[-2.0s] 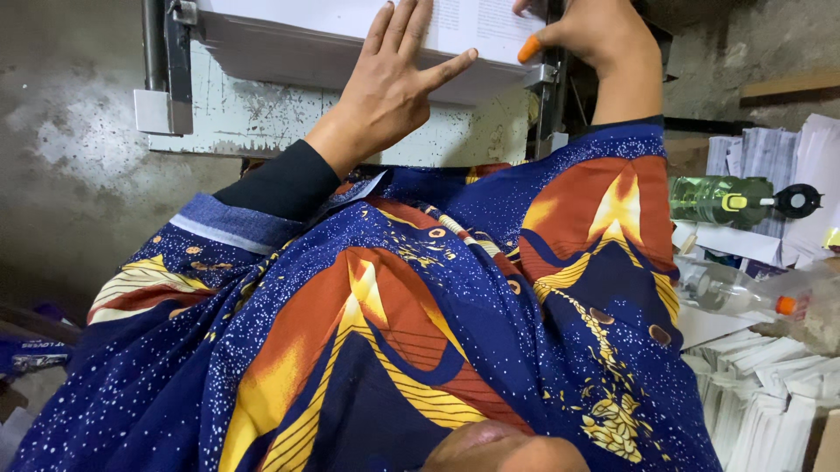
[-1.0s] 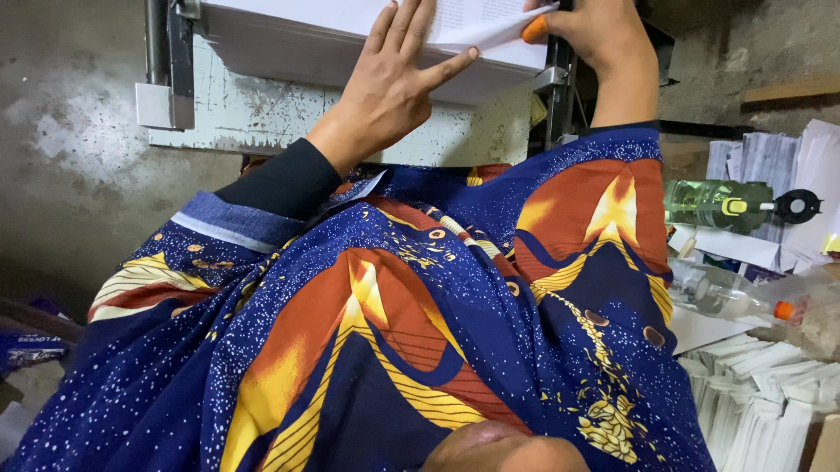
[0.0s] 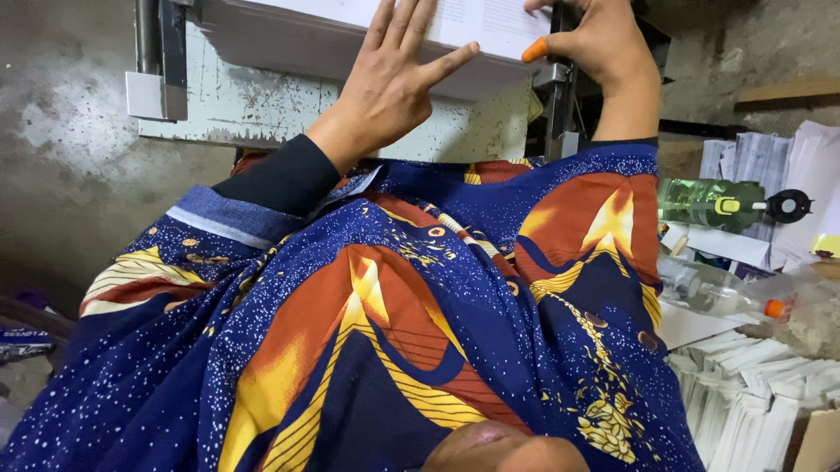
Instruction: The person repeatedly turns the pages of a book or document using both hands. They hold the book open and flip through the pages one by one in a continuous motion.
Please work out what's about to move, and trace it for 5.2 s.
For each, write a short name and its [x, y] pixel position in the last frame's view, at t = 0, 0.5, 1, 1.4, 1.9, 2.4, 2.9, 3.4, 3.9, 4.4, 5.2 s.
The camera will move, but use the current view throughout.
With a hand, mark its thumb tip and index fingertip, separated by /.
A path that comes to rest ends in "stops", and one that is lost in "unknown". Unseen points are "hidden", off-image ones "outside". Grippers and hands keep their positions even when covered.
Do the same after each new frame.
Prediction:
white printed page: [404, 17] [405, 16] [406, 19] [419, 16] [423, 14] [425, 16] stops
right hand: [532, 52]/[533, 12] [528, 41]/[533, 11] [518, 34]/[526, 19] [520, 57]/[525, 7] [520, 42]/[524, 2] [512, 29]/[521, 9] [518, 56]/[520, 3] [521, 36]/outside [516, 30]/[524, 11] [524, 22]/[522, 0] [522, 27]/[523, 9]

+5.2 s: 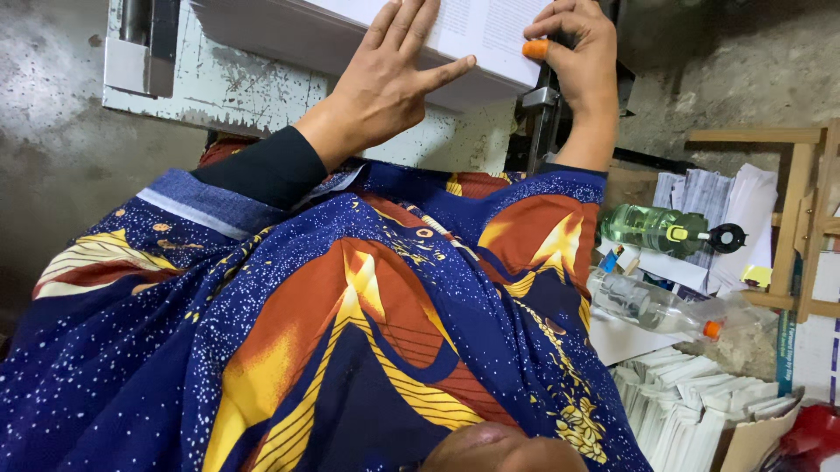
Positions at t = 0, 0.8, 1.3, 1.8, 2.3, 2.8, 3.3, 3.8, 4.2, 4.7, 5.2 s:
right hand: [523, 50]/[527, 33] [522, 72]/[527, 26] [524, 51]/[528, 28] [517, 56]/[526, 31] [516, 71]/[527, 28] [521, 70]/[526, 32] [522, 60]/[527, 25] [521, 44]/[527, 29] [514, 68]/[527, 26] [521, 63]/[529, 25] [521, 46]/[526, 27]

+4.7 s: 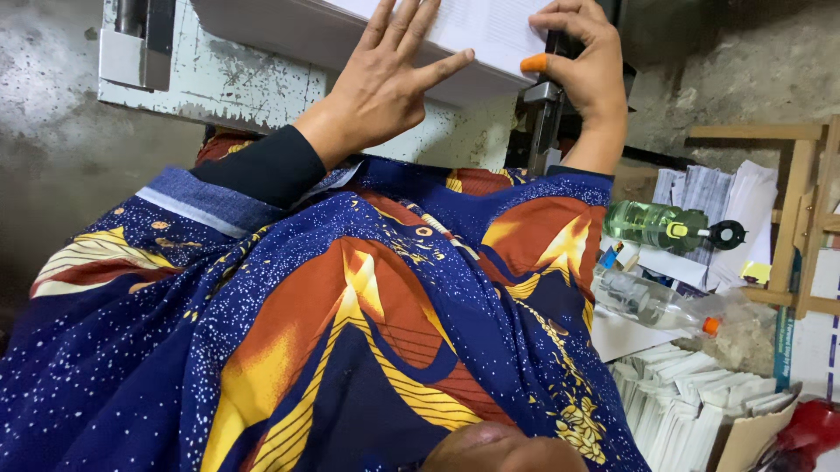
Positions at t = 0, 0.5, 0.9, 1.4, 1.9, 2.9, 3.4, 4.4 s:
right hand: [522, 61]/[530, 22] [522, 43]/[527, 24] [516, 66]/[527, 23] [521, 56]/[527, 25] [517, 38]/[527, 26] [520, 58]/[527, 22] [519, 43]/[526, 28] [518, 61]/[525, 25]

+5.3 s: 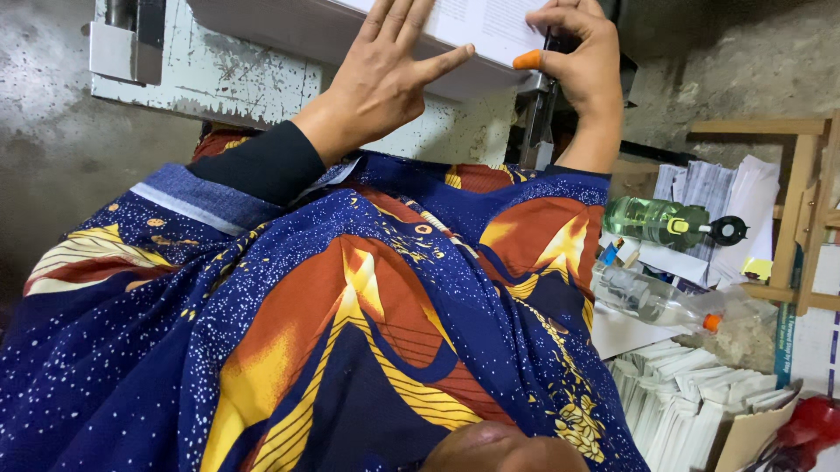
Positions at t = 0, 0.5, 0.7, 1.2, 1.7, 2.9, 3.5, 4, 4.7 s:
right hand: [512, 61]/[526, 20] [517, 43]/[527, 24] [516, 57]/[528, 12] [516, 42]/[526, 16] [513, 49]/[525, 25] stops

